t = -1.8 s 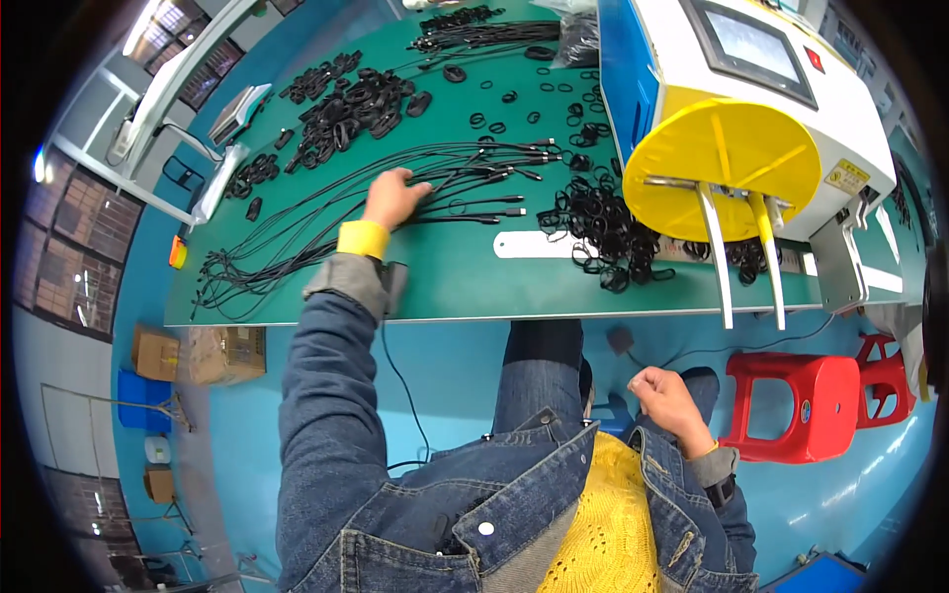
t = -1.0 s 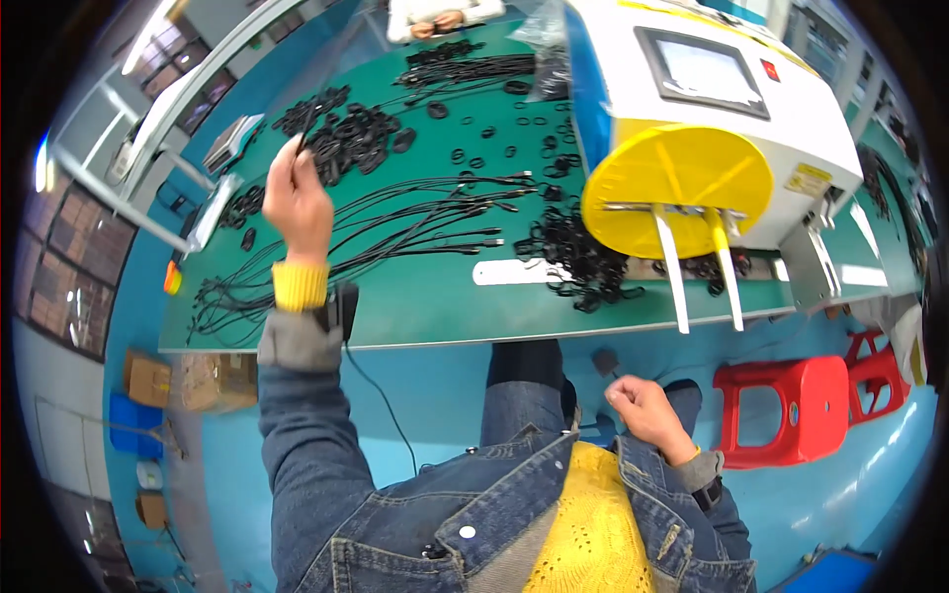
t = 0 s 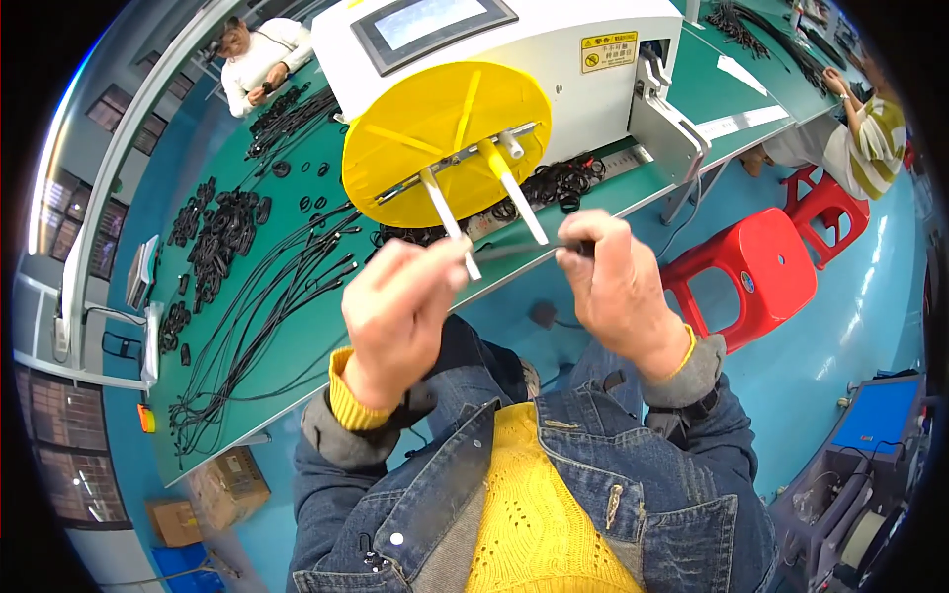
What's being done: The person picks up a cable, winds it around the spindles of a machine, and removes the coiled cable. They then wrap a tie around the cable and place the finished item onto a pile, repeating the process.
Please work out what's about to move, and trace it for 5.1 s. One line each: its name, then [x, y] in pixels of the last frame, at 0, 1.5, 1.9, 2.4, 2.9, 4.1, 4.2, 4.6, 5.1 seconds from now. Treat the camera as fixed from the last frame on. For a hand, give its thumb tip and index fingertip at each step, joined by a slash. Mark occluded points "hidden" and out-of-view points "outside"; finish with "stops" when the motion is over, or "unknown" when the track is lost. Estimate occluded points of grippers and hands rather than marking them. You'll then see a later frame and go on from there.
black cable: [460, 264] [423, 214] [459, 205] [480, 197] [476, 199] [488, 205] [493, 207] [536, 264] [520, 345]
left hand: [459, 278]/[458, 250] [415, 234]/[407, 214] [429, 246]/[421, 220] [471, 233]/[471, 199] [471, 230]/[469, 206] [474, 231]/[470, 197] [487, 231]/[475, 208] [529, 294]/[502, 286] [533, 312]/[548, 335]
right hand: [555, 254]/[556, 220] [576, 281]/[584, 286] [577, 279]/[584, 283] [584, 271]/[590, 274] [473, 238]/[476, 264] [492, 230]/[506, 171] [503, 220]/[517, 175] [533, 266]/[542, 230] [525, 319]/[528, 307]

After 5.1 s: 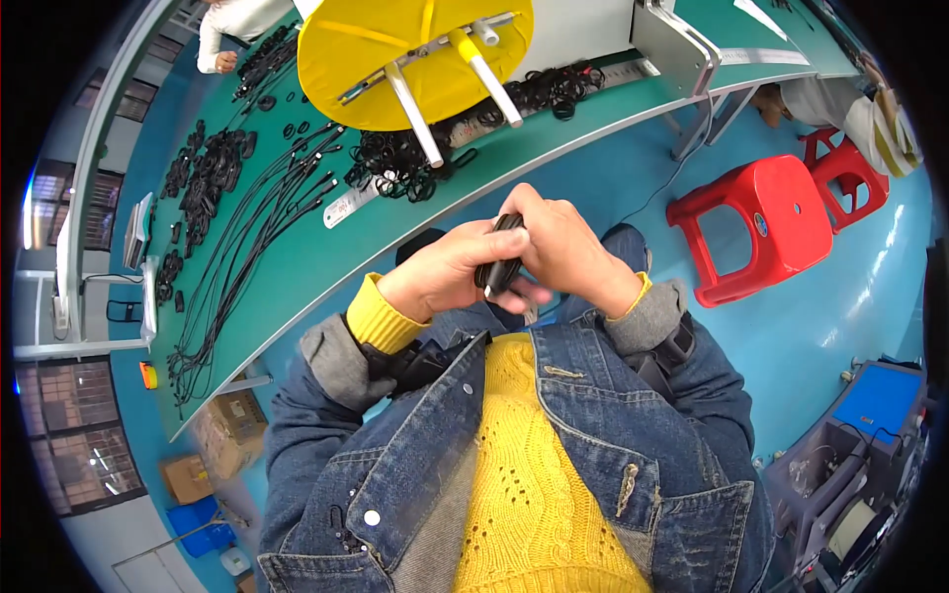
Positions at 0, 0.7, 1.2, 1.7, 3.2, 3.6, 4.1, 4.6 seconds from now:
black cable: [503, 255] [507, 245] [500, 261] [482, 270] [452, 245] [462, 248] [476, 262] [475, 261]
left hand: [514, 214]/[535, 244] [538, 270]/[520, 283] [524, 286]/[510, 302] [500, 294]/[492, 302] [491, 247]/[492, 250] [488, 250]/[485, 257] [500, 276]/[496, 248] [494, 276]/[480, 244]
right hand: [510, 227]/[513, 214] [497, 247]/[502, 230] [506, 259]/[502, 249] [495, 266]/[484, 252] [500, 234]/[496, 250] [504, 267]/[491, 256] [494, 271]/[481, 240] [443, 300]/[465, 235]

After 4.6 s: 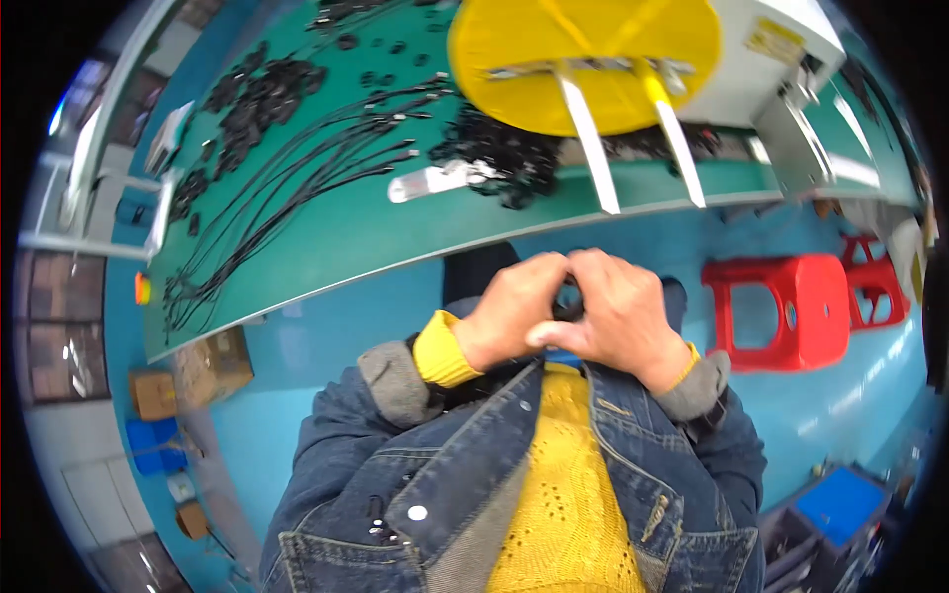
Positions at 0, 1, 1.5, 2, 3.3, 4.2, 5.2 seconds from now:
black cable: hidden [302, 162] [283, 144] [308, 139] [549, 93] [557, 125] [633, 119]
left hand: [573, 317]/[572, 282] [326, 144]/[311, 146] [298, 132]/[293, 135] [315, 141]/[325, 126] [555, 100]/[554, 92] [533, 146]/[529, 120] [600, 143]/[601, 101]
right hand: [529, 334]/[570, 275] [563, 323]/[575, 305] [573, 326]/[583, 312] [608, 294]/[617, 260] [670, 221]/[672, 218] [658, 286]/[657, 286] [662, 208]/[679, 180]

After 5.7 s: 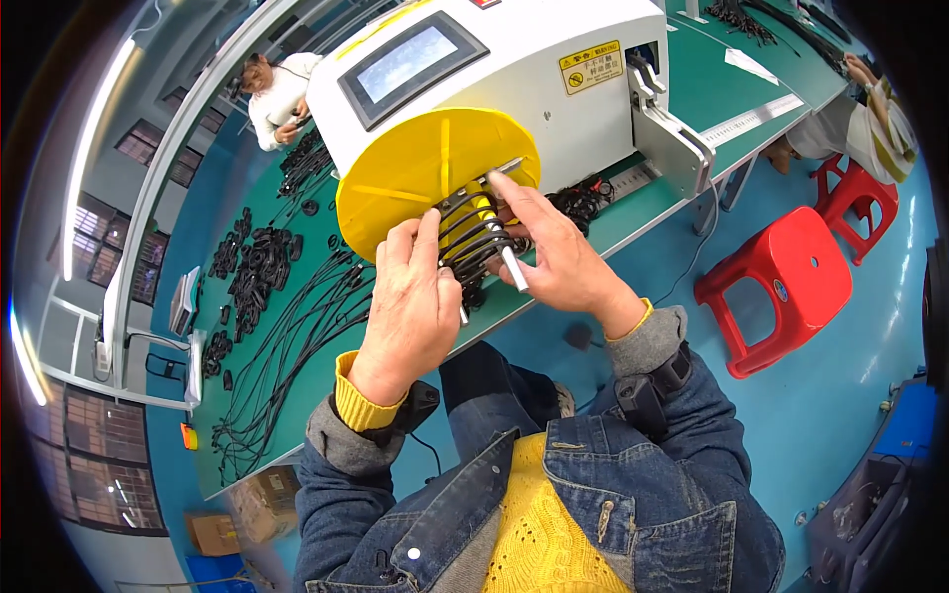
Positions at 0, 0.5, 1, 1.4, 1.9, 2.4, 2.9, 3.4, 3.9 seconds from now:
black cable: [467, 237] [483, 247] [535, 346] [529, 383] [526, 393] [517, 407] [513, 402] [518, 395] [519, 404]
left hand: [438, 274]/[434, 218] [470, 274]/[467, 247] [522, 370]/[519, 346] [533, 373]/[544, 363] [550, 400]/[542, 411] [537, 393]/[532, 423] [530, 399]/[524, 423] [529, 414]/[522, 422] [530, 427]/[524, 431]
right hand: [496, 259]/[498, 175] [495, 260]/[500, 216] [548, 336]/[545, 309] [530, 373]/[531, 351] [539, 383]/[540, 364] [525, 396]/[528, 385] [515, 395]/[520, 382] [529, 386]/[529, 373] [529, 390]/[532, 381]

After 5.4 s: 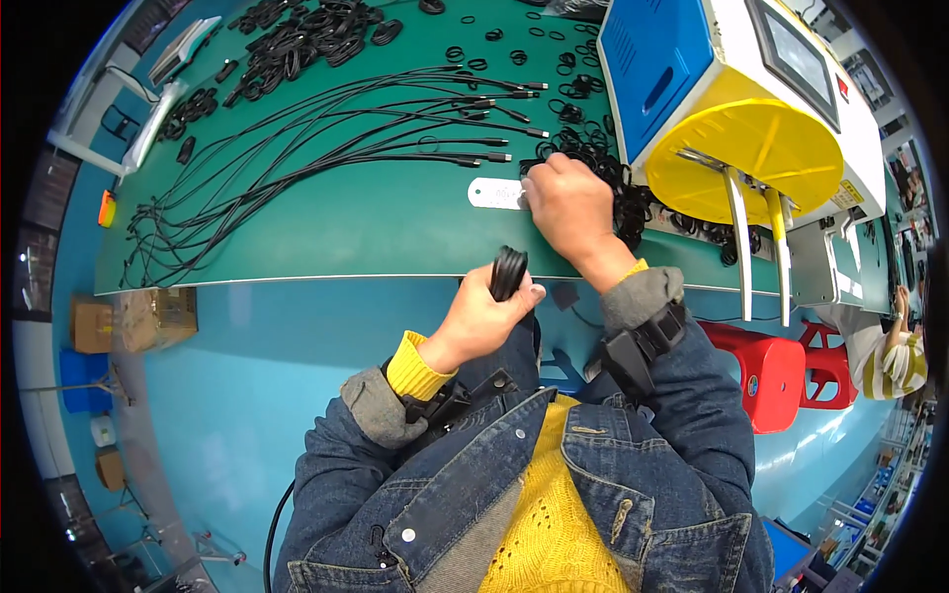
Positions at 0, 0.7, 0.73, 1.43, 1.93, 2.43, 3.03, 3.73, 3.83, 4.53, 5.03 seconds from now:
black cable: [507, 276] [576, 287] [586, 294] [623, 335] [627, 340] [609, 354] [583, 356] hidden hidden hidden hidden
black cable: hidden hidden hidden hidden hidden hidden hidden [327, 107] [328, 108] [261, 23] [730, 304]
black elastic tie: hidden [604, 341] [615, 338] [626, 348] [623, 341] hidden hidden hidden hidden hidden hidden
left hand: [541, 287]/[524, 297] [598, 301]/[587, 307] [605, 311]/[592, 317] [623, 372]/[623, 369] [615, 347]/[619, 341] [612, 373]/[606, 368] [586, 379]/[568, 363] [348, 101]/[326, 98] [350, 104]/[329, 102] [287, 24]/[294, 3] [758, 301]/[760, 285]
right hand: [527, 182]/[538, 177] [632, 363]/[609, 354] [633, 357]/[612, 344] [647, 352]/[642, 335] [637, 330]/[635, 334] [614, 361]/[625, 342] [574, 348]/[590, 339] [596, 361]/[597, 360] [598, 366]/[600, 362] [617, 360]/[620, 343] [746, 366]/[786, 347]

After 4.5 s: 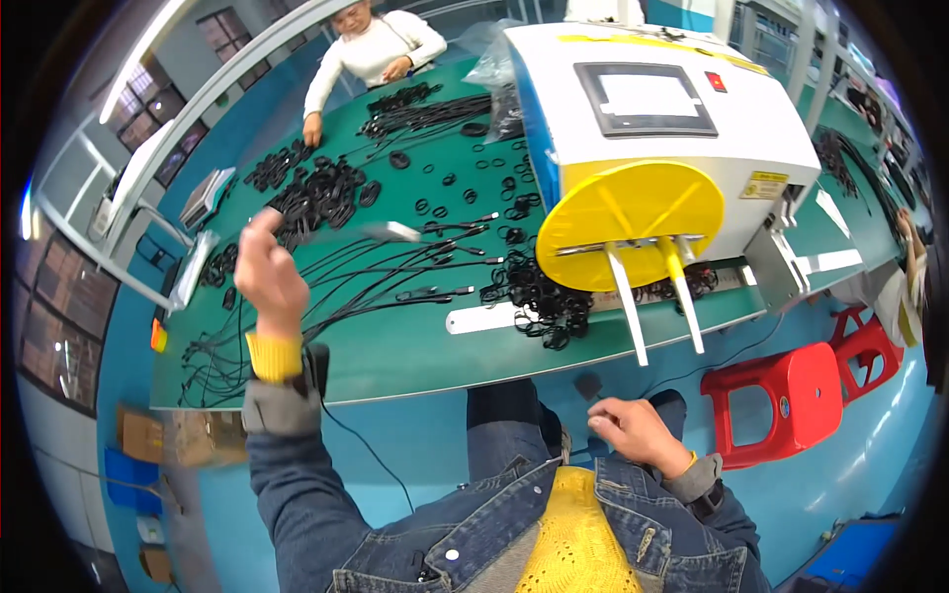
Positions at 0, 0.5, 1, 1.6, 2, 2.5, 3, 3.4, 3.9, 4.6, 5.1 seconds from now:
black cable: [267, 237] [591, 357] [599, 247] [588, 252] [610, 271] [633, 273] [657, 278] [639, 284] [644, 288] [647, 291] [661, 357]
left hand: [282, 237]/[282, 219] [609, 346]/[601, 335] [617, 266]/[616, 252] [592, 262]/[588, 248] [592, 288]/[591, 268] [597, 312]/[597, 287] [644, 306]/[650, 280] [625, 303]/[626, 246] [637, 287]/[629, 271] [649, 309]/[635, 282] [657, 379]/[644, 351]
right hand: [593, 427]/[597, 413] [684, 397]/[711, 366] [656, 265]/[665, 268] [653, 388]/[658, 394] [645, 404]/[646, 405] [641, 403]/[642, 406] [654, 342]/[668, 319] [635, 313]/[680, 236] [640, 310]/[673, 261] [640, 297]/[666, 278] [651, 356]/[676, 340]

